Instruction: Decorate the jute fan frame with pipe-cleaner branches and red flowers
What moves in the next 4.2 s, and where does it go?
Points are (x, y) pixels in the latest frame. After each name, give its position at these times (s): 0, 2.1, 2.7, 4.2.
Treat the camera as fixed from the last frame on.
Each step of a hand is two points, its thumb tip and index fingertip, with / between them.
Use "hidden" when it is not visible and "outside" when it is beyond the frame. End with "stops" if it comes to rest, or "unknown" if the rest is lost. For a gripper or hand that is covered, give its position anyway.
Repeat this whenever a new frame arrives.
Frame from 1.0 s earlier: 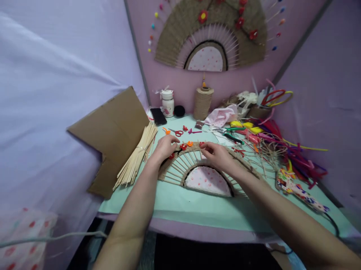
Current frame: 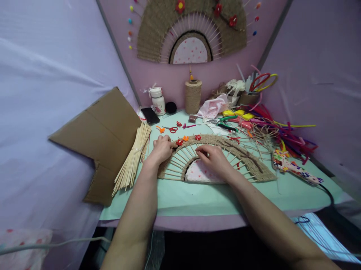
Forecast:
floral-patterned hot glue gun: (294, 169) hidden (167, 160) (161, 162)

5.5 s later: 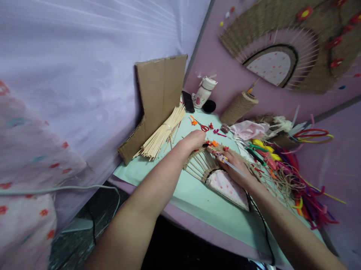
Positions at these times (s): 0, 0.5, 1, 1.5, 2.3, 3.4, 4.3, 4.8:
floral-patterned hot glue gun: (218, 154) (218, 154) (223, 156) (286, 183) (298, 215) (312, 223) stops
left hand: (200, 143)/(201, 145) (199, 142)/(201, 144) (199, 142)/(201, 145) (200, 143)/(203, 144) (207, 143)/(207, 144) (206, 143)/(206, 144) (206, 141)/(206, 139) (206, 141)/(208, 135)
right hand: (218, 158)/(219, 160) (218, 159)/(220, 161) (221, 160)/(222, 163) (279, 192)/(280, 187) (298, 218)/(313, 208) (214, 144)/(210, 146) (212, 151)/(207, 149) (211, 151)/(207, 149)

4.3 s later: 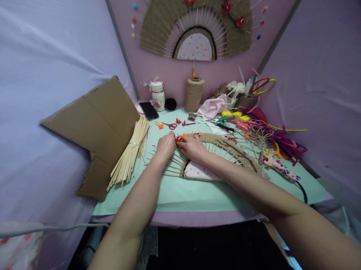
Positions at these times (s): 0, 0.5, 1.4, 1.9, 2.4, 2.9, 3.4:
right hand: (180, 147)/(178, 146) (179, 147)/(178, 146) (179, 147)/(178, 147) (188, 136)/(188, 137) (188, 142)/(188, 143) (184, 147)/(176, 140) (174, 147)/(174, 141)

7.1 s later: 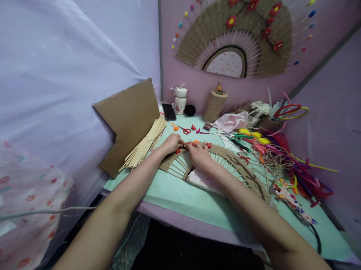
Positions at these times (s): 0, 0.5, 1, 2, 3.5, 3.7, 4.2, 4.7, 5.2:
floral-patterned hot glue gun: (290, 201) (290, 201) (290, 201) (292, 198) outside (262, 158) (198, 140) (199, 140) (198, 136)
left hand: (183, 145)/(186, 145) (179, 143)/(186, 143) (176, 140)/(186, 137) (176, 143)/(185, 140) (181, 141)/(185, 140) (182, 141)/(185, 140) (183, 141)/(184, 142) (186, 142)/(182, 142) (183, 144)/(181, 145)
right hand: (191, 152)/(186, 149) (199, 149)/(193, 141) (208, 153)/(203, 147) (298, 204)/(301, 205) (340, 202)/(335, 197) (259, 162)/(252, 164) (196, 138)/(197, 146) (197, 136)/(198, 145) (194, 133)/(196, 142)

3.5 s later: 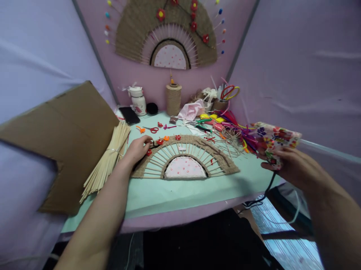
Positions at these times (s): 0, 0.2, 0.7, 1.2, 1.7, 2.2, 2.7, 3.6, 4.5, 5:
floral-patterned hot glue gun: (274, 140) (215, 136) (164, 137) (165, 136) (163, 133) (157, 131) (153, 133) (153, 133) (153, 124) hidden
left hand: (149, 144)/(153, 141) (149, 143)/(153, 141) (152, 143)/(153, 143) (154, 142)/(151, 144) (152, 146)/(151, 147) (139, 147)/(144, 146) (138, 147)/(142, 146) (139, 147)/(142, 146) (145, 147)/(150, 148) (152, 149)/(154, 148)
right hand: (265, 149)/(262, 147) (214, 140)/(210, 144) (161, 136)/(165, 143) (162, 134)/(166, 142) (158, 132)/(163, 140) (153, 133)/(163, 139) (151, 135)/(163, 141) (150, 136)/(164, 141) (150, 127)/(161, 135) unknown

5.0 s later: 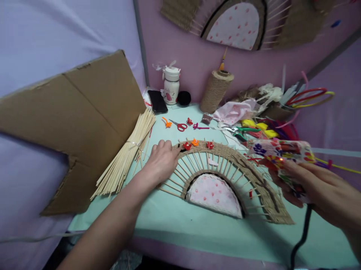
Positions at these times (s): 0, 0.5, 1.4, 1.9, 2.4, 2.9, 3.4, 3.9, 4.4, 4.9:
floral-patterned hot glue gun: hidden hidden (316, 214) (328, 232) stops
left hand: (179, 155)/(180, 151) (179, 155)/(179, 154) (179, 155)/(180, 150) (174, 151)/(179, 147) (173, 149)/(178, 146) (174, 149)/(179, 146) (174, 148)/(178, 145) (174, 148)/(178, 145) (168, 144)/(177, 136) (169, 147)/(178, 129)

